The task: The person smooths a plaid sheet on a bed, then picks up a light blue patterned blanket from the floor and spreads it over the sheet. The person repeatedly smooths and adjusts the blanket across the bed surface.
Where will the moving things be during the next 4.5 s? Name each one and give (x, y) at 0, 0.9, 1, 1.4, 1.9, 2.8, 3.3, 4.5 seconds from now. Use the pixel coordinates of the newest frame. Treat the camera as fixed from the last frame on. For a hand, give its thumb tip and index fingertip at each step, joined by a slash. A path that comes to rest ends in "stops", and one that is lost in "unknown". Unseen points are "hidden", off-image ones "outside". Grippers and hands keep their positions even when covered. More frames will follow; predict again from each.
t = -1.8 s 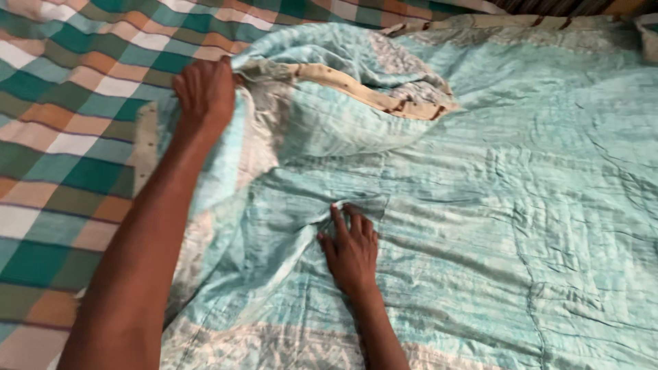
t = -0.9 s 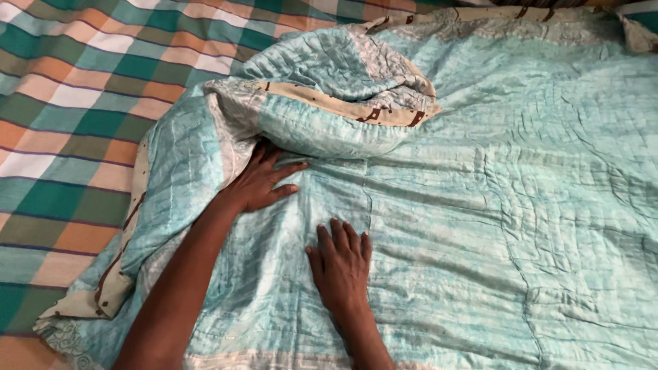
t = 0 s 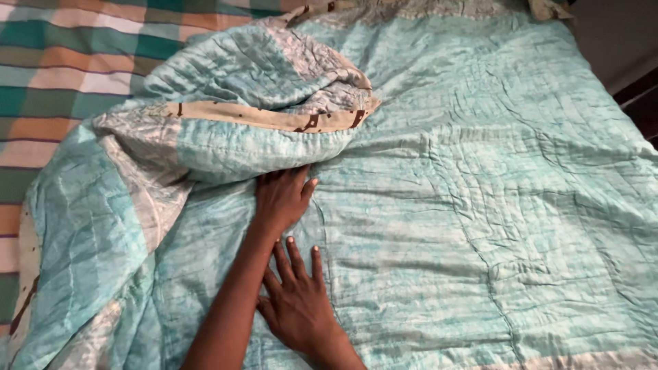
light blue patterned blanket: (355, 195) (355, 177) (358, 178) (362, 158) (335, 159) (332, 139) (303, 124) (309, 119)
left hand: (316, 182)/(309, 159) (297, 182)/(290, 171) (291, 182)/(286, 171) (290, 186)/(279, 170) (285, 186)/(281, 174) (211, 54)/(202, 48) (257, 121)/(249, 90) (255, 74)/(253, 68)
right hand: (259, 298)/(264, 257) (330, 181)/(327, 174) (335, 164)/(334, 159) (275, 136)/(275, 117) (265, 138)/(255, 121) (303, 133)/(301, 121) (321, 127)/(321, 122) (312, 134)/(313, 132)

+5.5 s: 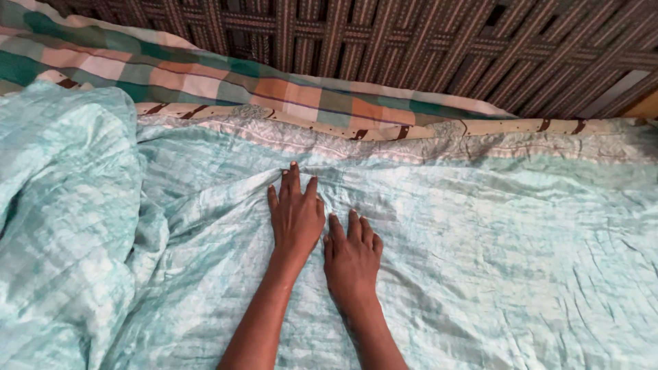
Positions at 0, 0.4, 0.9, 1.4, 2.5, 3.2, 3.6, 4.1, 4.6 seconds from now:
light blue patterned blanket: (329, 252) (315, 258) (323, 259) (331, 250) (345, 223) (306, 225) (280, 237) (273, 244) (266, 258)
left hand: (317, 200)/(312, 179) (316, 205)/(311, 185) (310, 190)/(307, 187) (311, 188)/(302, 155) (349, 155)/(345, 114) (323, 279)/(314, 247) (319, 277)/(311, 247) (318, 280)/(309, 251) (311, 282)/(308, 255)
right hand: (329, 238)/(335, 215) (328, 242)/(333, 217) (325, 240)/(331, 216) (323, 261)/(331, 236) (349, 254)/(352, 240) (354, 231)/(354, 221) (323, 244)/(329, 244) (320, 258)/(326, 251) (315, 280)/(317, 255)

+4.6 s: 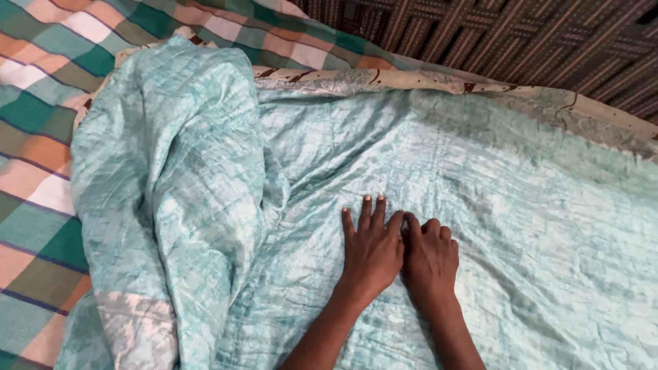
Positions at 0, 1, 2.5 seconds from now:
light blue patterned blanket: (355, 211) (359, 239) (259, 321)
left hand: (400, 238)/(398, 212) (387, 195)/(387, 171) outside/(65, 327)
right hand: (403, 237)/(407, 214) (347, 275)/(355, 253) (269, 309)/(292, 274)

